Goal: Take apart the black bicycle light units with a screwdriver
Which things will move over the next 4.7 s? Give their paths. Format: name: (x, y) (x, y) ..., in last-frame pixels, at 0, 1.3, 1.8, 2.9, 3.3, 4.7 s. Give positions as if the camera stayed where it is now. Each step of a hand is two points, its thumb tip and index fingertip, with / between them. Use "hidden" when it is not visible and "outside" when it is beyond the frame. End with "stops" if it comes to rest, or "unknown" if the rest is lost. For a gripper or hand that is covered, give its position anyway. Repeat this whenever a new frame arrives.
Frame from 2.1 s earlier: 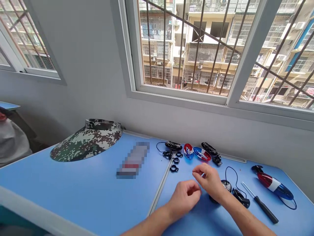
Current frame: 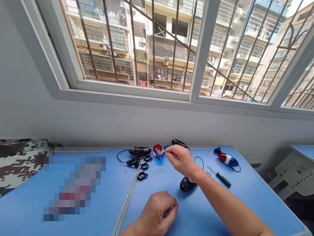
black oval bicycle light with wired switch: (189, 182) (186, 188) (182, 184) stops
black-handled screwdriver: (220, 177) hidden hidden (222, 178) (213, 156) (205, 160)
left hand: (139, 205)/(136, 218) (147, 186)/(150, 171) (145, 193)/(152, 175) (145, 193)/(151, 173) (146, 191)/(149, 171) (145, 194)/(152, 175)
right hand: (133, 154)/(129, 156) (170, 168)/(170, 167) (168, 167)/(166, 166) (186, 183)/(186, 179) (177, 156)/(174, 157) (171, 159)/(172, 153)

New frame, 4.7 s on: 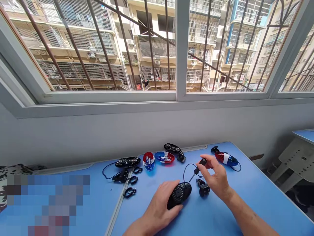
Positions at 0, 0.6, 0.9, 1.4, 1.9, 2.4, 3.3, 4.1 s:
right hand: (165, 164)/(165, 157) (163, 167)/(162, 160) (162, 168)/(161, 160) (160, 173)/(156, 164) (161, 168)/(156, 158) (161, 169)/(155, 159) (158, 169)/(155, 160) (160, 171)/(157, 162)

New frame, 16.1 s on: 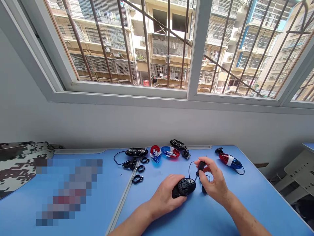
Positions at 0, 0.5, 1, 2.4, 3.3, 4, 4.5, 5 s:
black oval bicycle light with wired switch: (184, 188) (184, 188) (183, 188) (172, 173) (172, 180) (179, 185) (181, 189) (184, 194)
left hand: (147, 197)/(152, 181) (147, 197)/(152, 181) (146, 195)/(152, 180) (134, 174)/(146, 171) (134, 179)/(144, 167) (141, 196)/(148, 175) (131, 200)/(151, 170) (137, 199)/(149, 181)

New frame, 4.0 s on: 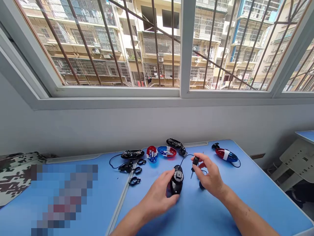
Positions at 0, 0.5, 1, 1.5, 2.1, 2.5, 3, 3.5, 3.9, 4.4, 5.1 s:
black oval bicycle light with wired switch: (177, 180) (178, 184) (182, 188) (187, 188) (191, 190) (193, 195) (178, 184) stops
left hand: (139, 194)/(146, 173) (130, 199)/(148, 168) (136, 197)/(147, 179) (141, 196)/(146, 176) (150, 203)/(151, 177) (158, 209)/(157, 178) (143, 195)/(141, 182) (145, 197)/(147, 177) (145, 197)/(148, 179) (144, 196)/(147, 181) (144, 196)/(147, 182)
right hand: (161, 165)/(159, 156) (162, 163)/(160, 154) (163, 163)/(161, 153) (163, 163)/(161, 153) (160, 166)/(158, 156) (159, 168)/(156, 158) (164, 160)/(164, 151) (161, 165)/(160, 156) (161, 165)/(160, 156) (161, 165)/(160, 157) (160, 167)/(157, 159)

